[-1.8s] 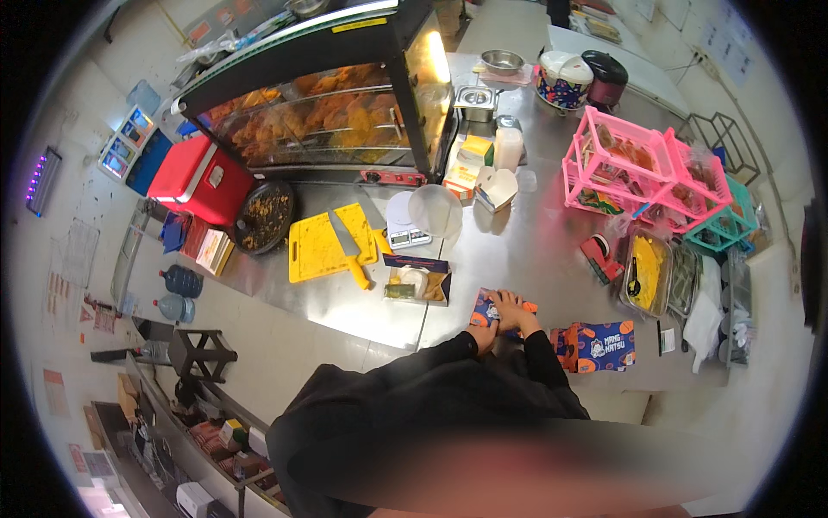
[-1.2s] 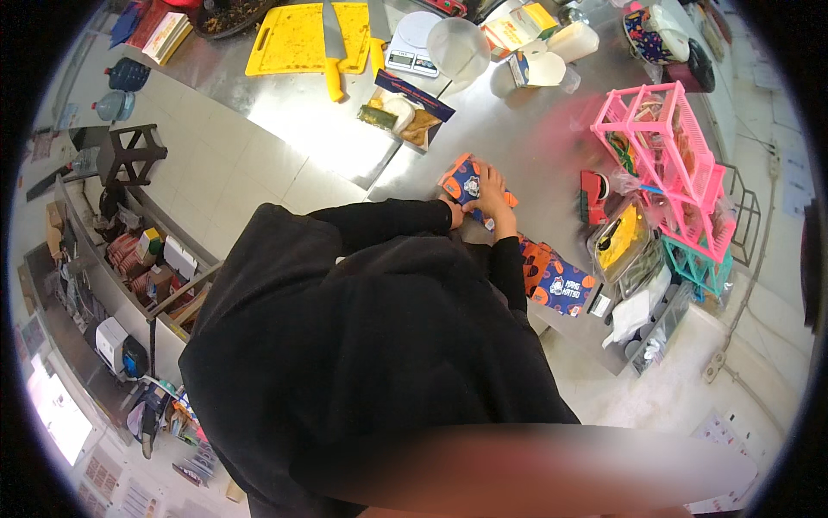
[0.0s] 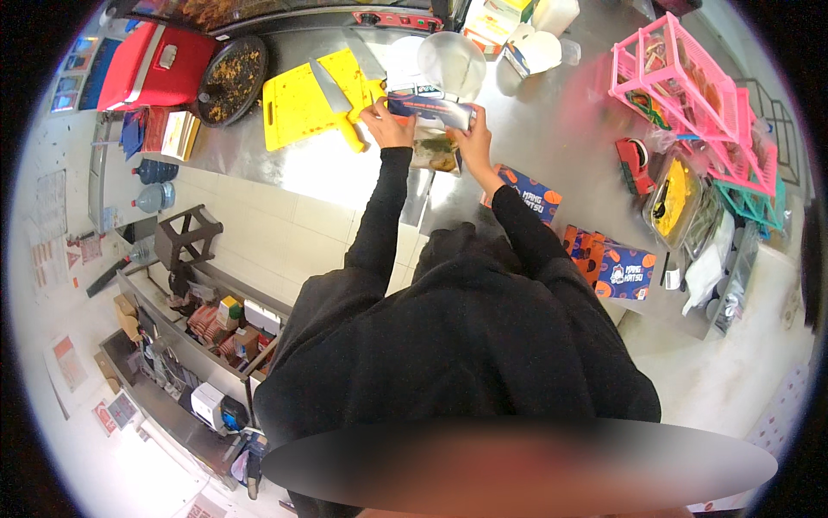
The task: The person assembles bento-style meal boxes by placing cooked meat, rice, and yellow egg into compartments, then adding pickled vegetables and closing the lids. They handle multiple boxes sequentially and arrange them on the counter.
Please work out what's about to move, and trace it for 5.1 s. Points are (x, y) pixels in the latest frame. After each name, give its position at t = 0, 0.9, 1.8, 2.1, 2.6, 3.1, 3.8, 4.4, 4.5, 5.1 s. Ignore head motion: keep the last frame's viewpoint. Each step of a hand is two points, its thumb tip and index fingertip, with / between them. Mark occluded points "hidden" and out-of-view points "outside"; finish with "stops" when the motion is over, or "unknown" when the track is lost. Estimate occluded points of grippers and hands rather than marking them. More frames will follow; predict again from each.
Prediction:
blue and orange meal box: (428, 128) (433, 127) (431, 127) (440, 140) (520, 186) (503, 192) hidden hidden hidden hidden
clear plastic bag: (702, 275) (702, 275) (702, 275) (702, 275) (702, 275) (702, 275) (711, 270) (705, 269) (701, 274) (742, 297)
left hand: (407, 114)/(382, 99) (394, 127)/(402, 111) (442, 175)/(436, 150) (424, 185)/(426, 167) (427, 164)/(433, 161) (495, 163)/(495, 170) (647, 198)/(649, 184) (712, 260)/(713, 258) (706, 270)/(707, 269) (701, 267)/(701, 267)
right hand: (451, 127)/(466, 107) (470, 124)/(455, 105) (438, 146)/(401, 113) (435, 166)/(412, 118) (518, 213)/(508, 156) (653, 290)/(669, 284) (697, 268)/(696, 266) (693, 267)/(698, 263) (681, 284)/(690, 281) (737, 273)/(736, 271)

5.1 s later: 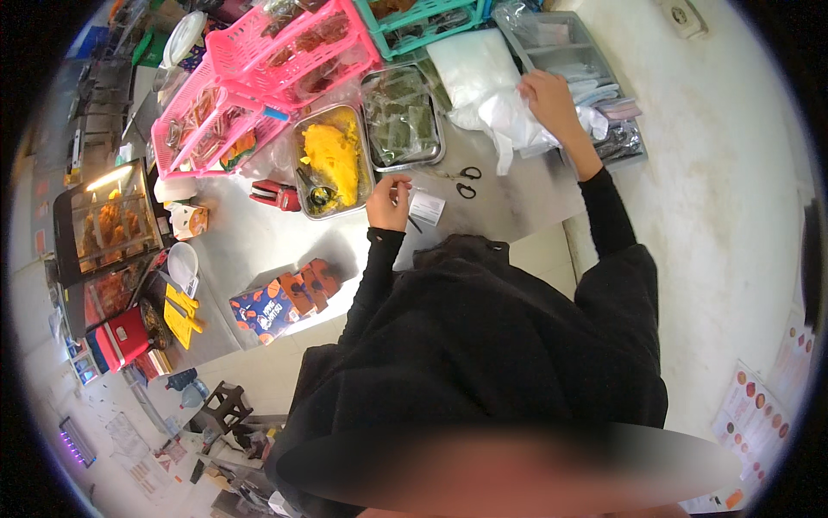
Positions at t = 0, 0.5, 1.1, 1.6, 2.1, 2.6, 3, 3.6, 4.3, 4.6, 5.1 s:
clear plastic bag: (520, 119) (546, 63) (335, 215) (277, 421) outside outside outside (372, 500) (397, 486) (404, 476) (389, 468)
left hand: (402, 183)/(406, 179) (449, 155)/(442, 138) (268, 294)/(296, 241) (249, 417)/(248, 410) (346, 507)/(347, 504) outside outside/(324, 514) (371, 500)/(368, 504) (383, 484)/(372, 486) (393, 464)/(391, 461) (384, 453)/(385, 450)
right hand: (521, 89)/(520, 87) outside (318, 265)/(266, 161) (311, 452)/(313, 441) outside outside (363, 517)/outside (386, 487)/(376, 483) (380, 477)/(376, 479) (375, 478)/(374, 480) (395, 459)/(393, 448)

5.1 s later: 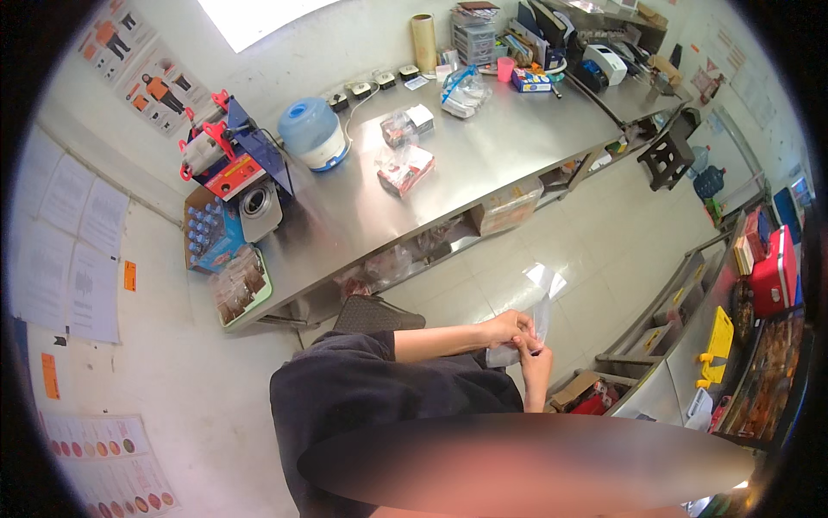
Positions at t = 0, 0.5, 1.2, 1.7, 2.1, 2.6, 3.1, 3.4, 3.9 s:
blue and orange meal box: (613, 485) (613, 485) (613, 485) (613, 485) (613, 485) (613, 485) (613, 485) (609, 478) (521, 515)
clear plastic bag: (528, 321) (545, 318) (581, 318) (502, 403) (545, 468) (503, 506) (512, 512) (501, 502) (513, 501)
left hand: (535, 342)/(532, 339) (490, 254)/(491, 257) (501, 254)/(507, 249) (472, 350)/(482, 351) (550, 405)/(555, 410) (516, 466)/(541, 470) (520, 473)/(528, 467) (528, 468)/(532, 467) (524, 473)/(544, 477)
right hand: (520, 336)/(521, 343) (583, 366)/(600, 359) (597, 398)/(609, 386) (538, 451)/(525, 438) (504, 515)/(526, 515) outside (542, 497)/(555, 503) (600, 463)/(633, 471) (517, 501)/outside

